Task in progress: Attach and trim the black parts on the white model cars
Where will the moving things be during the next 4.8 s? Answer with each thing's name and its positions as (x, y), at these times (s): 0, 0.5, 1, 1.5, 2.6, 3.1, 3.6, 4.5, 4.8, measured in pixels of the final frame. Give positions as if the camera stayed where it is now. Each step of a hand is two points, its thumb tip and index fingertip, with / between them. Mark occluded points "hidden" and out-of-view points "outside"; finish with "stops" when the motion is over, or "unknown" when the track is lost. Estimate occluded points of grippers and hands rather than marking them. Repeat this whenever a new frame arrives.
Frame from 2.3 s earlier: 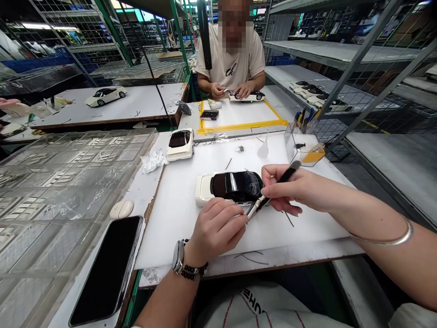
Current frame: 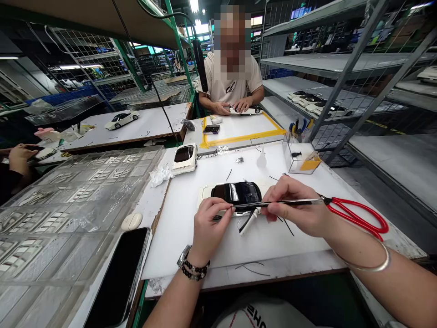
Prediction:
red-handled scissors: (345, 210) (338, 213) (322, 209) (298, 203) (272, 204) (343, 210) (337, 208) stops
small translucent glue bottle: (262, 161) (262, 161) (262, 161) (262, 161) (262, 161) (262, 161) (262, 161) (267, 156) (270, 185)
thin black trim strip: (231, 211) (236, 221) (235, 222) (236, 225) (235, 224) (233, 221) (233, 217) (231, 217) (230, 217)
left hand: (231, 209)/(233, 207) (235, 222)/(240, 222) (235, 225)/(240, 225) (236, 225)/(240, 224) (235, 226)/(239, 224) (234, 226)/(235, 243) (231, 224)/(231, 243) (228, 223)/(230, 243) (228, 225)/(228, 242)
right hand: (271, 209)/(275, 208) (343, 207)/(341, 208) unknown

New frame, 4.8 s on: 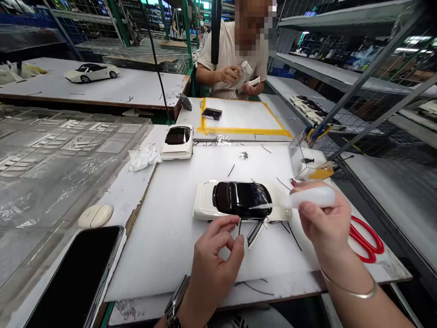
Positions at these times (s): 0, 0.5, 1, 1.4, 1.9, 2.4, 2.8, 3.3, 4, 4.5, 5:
small translucent glue bottle: (307, 198) (279, 213) (275, 215) (275, 216) (295, 209) (279, 154) (267, 160) stops
thin black trim strip: (240, 227) (237, 232) (238, 233) (238, 232) (238, 232) (238, 233) (238, 227) (241, 223) (253, 219) (254, 220) (239, 216)
left hand: (238, 238)/(237, 260) (241, 242)/(240, 260) (242, 241)/(241, 258) (242, 241)/(241, 259) (242, 242)/(240, 259) (241, 242)/(239, 260) (235, 235)/(238, 257) (217, 224)/(235, 249) (223, 225)/(239, 252) (224, 226)/(239, 254) (226, 233)/(242, 263)
right hand: (299, 202)/(301, 195) (263, 214)/(268, 213) (259, 216)/(264, 216) (260, 217)/(264, 216) (283, 208)/(286, 208) (272, 162)/(285, 153) (274, 185)/(280, 176) (239, 271)/(235, 264) (329, 201)/(315, 197) (324, 195)/(324, 198) (319, 215)/(326, 212)

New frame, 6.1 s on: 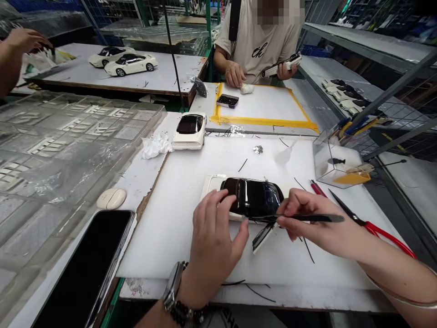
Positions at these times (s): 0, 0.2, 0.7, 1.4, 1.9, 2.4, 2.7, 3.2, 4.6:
black metal tweezers: (300, 218) (298, 221) (297, 223) (300, 224) (299, 219) (299, 221) (302, 226) (302, 227) (280, 214)
left hand: (241, 219)/(237, 199) (246, 213)/(244, 190) (245, 209)/(245, 190) stops
right hand: (277, 218)/(291, 218) (279, 222)/(288, 222) (284, 225)/(289, 226) (284, 226)/(291, 227) (282, 223)/(290, 223) (282, 224)/(289, 224) (284, 227)/(291, 228) (284, 226)/(292, 228) (269, 215)/(274, 216)

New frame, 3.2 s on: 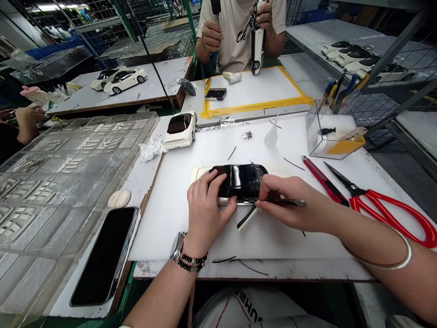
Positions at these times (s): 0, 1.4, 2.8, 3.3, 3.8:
black metal tweezers: (279, 202) (260, 193) (404, 131) hidden hidden
left hand: (230, 195)/(226, 176) (230, 196)/(226, 178) (208, 201)/(210, 196) (201, 198)/(203, 196) (194, 202)/(197, 199)
right hand: (263, 203)/(269, 204) (250, 195)/(254, 196) (377, 118)/(375, 115) unknown

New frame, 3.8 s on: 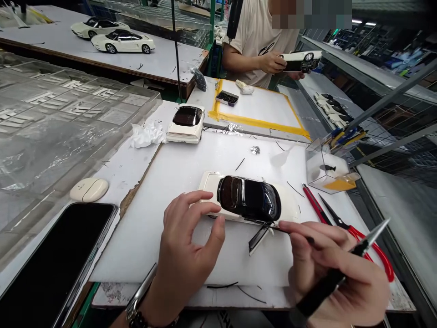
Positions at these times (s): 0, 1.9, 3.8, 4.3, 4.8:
white model car with black roof: (249, 200) (258, 204) hidden hidden hidden
thin applicator stick: hidden (337, 163) hidden (322, 159) hidden
left hand: (214, 217)/(219, 213) (238, 222)/(255, 177) unknown

